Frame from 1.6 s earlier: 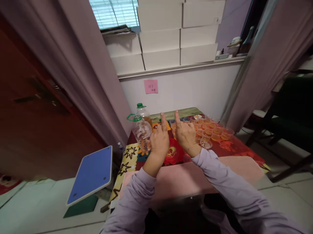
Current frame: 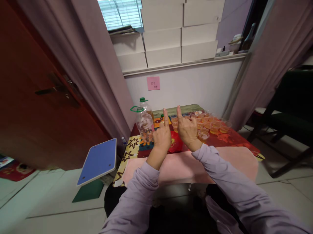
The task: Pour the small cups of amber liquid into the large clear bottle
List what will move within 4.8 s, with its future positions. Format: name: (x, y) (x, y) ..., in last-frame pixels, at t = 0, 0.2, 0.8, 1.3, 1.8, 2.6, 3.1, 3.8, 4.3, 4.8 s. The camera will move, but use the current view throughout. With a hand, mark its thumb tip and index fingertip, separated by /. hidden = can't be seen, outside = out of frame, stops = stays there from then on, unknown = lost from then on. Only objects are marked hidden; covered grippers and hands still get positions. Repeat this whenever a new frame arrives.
large clear bottle with green handle: (145, 124) (145, 124) (145, 124) (145, 124) (145, 124) (145, 124) (144, 124) (168, 127) stops
left hand: (163, 129)/(164, 111) (163, 128)/(165, 109) (160, 124)/(158, 106) (158, 123)/(157, 107) (159, 128)/(161, 112) (148, 145)/(138, 140) (150, 135)/(140, 128) (170, 139)/(162, 130) (170, 140)/(162, 128) (165, 142)/(153, 129)
right hand: (184, 123)/(179, 106) (182, 121)/(178, 105) (180, 117)/(175, 102) (177, 118)/(174, 102) (178, 119)/(176, 108) (186, 155)/(189, 157) (186, 155)/(188, 156) (186, 154)/(187, 155) stops

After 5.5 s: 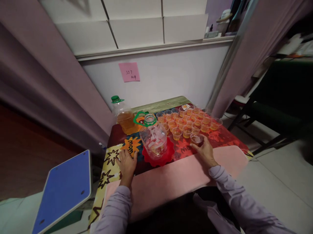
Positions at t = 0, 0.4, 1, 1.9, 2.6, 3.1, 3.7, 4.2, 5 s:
small clear plastic cup: (197, 139) (197, 142) (181, 116) (159, 110) (160, 108) (160, 109) stops
right hand: (190, 143)/(199, 135) (192, 142)/(198, 138) (177, 119)/(180, 110) (154, 119)/(158, 107) (157, 118)/(157, 105) (157, 119)/(156, 107) (158, 117)/(153, 106) (159, 116)/(153, 104) (159, 114)/(149, 103)

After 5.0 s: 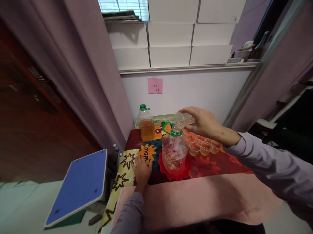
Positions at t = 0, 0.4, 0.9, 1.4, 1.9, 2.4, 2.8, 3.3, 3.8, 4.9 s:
small clear plastic cup: (184, 120) (183, 121) (210, 128) (205, 167) (204, 164) (200, 164) stops
small clear plastic cup: hidden hidden hidden (242, 143) (242, 143) (242, 143) (240, 144) (238, 140) (234, 138) (209, 156)
right hand: (186, 125)/(178, 114) (186, 124)/(176, 114) (204, 134)/(208, 125) (202, 170)/(205, 161) (200, 167)/(204, 158) (241, 147)/(255, 141) (233, 145)/(239, 143) (237, 144)/(239, 137) (239, 143)/(236, 135) (204, 163)/(208, 149)

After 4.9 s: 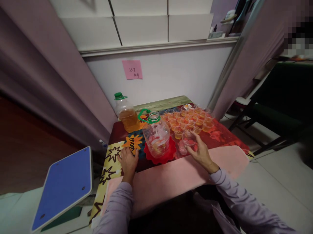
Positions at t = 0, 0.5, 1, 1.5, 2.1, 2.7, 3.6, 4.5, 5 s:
small clear plastic cup: (189, 138) (184, 146) stops
small clear plastic cup: (208, 125) (208, 125) (207, 125) (212, 126) (190, 110) (166, 107) (166, 106) stops
right hand: (186, 146)/(189, 132) (182, 150)/(185, 136) (204, 127)/(211, 123) (207, 125)/(211, 123) (186, 112)/(185, 103) (158, 115)/(160, 105) (161, 115)/(160, 104) (165, 112)/(159, 99) (164, 110)/(155, 99)

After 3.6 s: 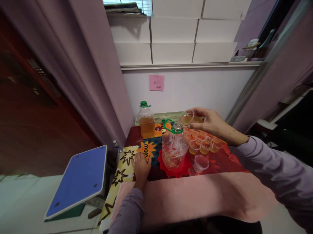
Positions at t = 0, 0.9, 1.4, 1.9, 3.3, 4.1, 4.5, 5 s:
small clear plastic cup: (189, 118) (190, 116) (188, 116) (186, 116) (201, 162) stops
small clear plastic cup: (215, 146) (215, 146) (215, 146) (215, 146) (215, 146) (218, 143) (219, 142) (218, 139)
right hand: (186, 126)/(185, 115) (190, 123)/(185, 110) (189, 122)/(182, 110) (187, 122)/(179, 110) (199, 165)/(204, 149) unknown

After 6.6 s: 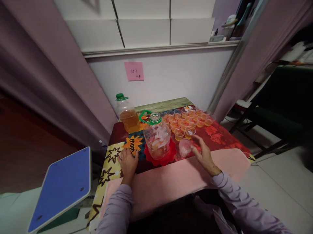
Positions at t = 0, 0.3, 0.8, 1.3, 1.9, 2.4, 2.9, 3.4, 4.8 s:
small clear plastic cup: (190, 133) (190, 133) (193, 132) (181, 115) (166, 109) (166, 106) (167, 105) (165, 105) (158, 109)
right hand: (190, 145)/(192, 136) (188, 136)/(194, 129) (189, 133)/(193, 127) (176, 118)/(178, 109) (161, 117)/(162, 105) (162, 115)/(161, 101) (166, 112)/(160, 97) (166, 111)/(157, 98) (163, 112)/(150, 101)

